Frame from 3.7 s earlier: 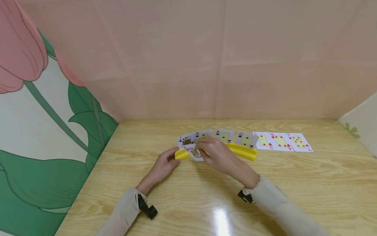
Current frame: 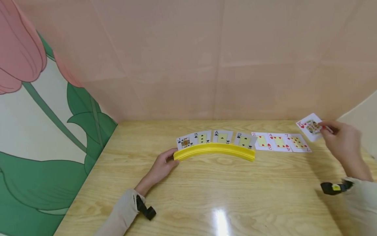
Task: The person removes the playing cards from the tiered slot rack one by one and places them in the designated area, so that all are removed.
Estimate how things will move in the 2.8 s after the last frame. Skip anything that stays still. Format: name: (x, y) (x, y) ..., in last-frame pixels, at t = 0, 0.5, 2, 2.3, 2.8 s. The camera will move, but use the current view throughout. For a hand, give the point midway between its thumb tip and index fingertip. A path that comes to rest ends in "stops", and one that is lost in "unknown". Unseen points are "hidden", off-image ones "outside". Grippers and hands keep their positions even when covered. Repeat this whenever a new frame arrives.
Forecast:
king of hearts playing card: (313, 127) (316, 139) (318, 144) (315, 144) hidden
right hand: (329, 126) (330, 142) (323, 136) (315, 128) (292, 124)

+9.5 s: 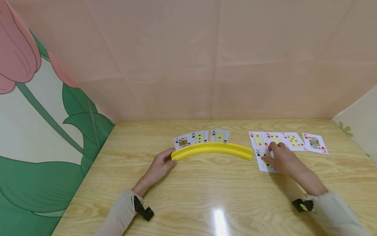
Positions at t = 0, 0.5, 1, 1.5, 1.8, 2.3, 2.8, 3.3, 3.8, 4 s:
ace of clubs playing card: (220, 137) (220, 137) (220, 137) (220, 137) (220, 137) (219, 137) (221, 137) (224, 136) (230, 129) hidden
right hand: (273, 156) (271, 150) (258, 143) (240, 135) (235, 138) (230, 143) (232, 144) (236, 141) (241, 133) unknown

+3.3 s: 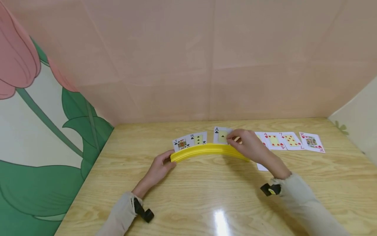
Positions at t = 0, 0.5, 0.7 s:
ace of clubs playing card: (223, 136) (228, 130) hidden
right hand: (234, 141) (238, 133) unknown

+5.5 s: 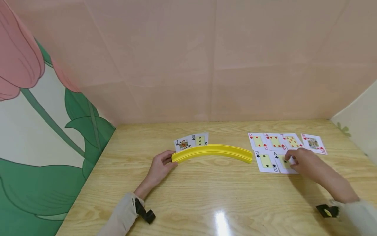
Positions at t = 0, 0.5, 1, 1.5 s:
right hand: (296, 164) (296, 161) (282, 148) (256, 141)

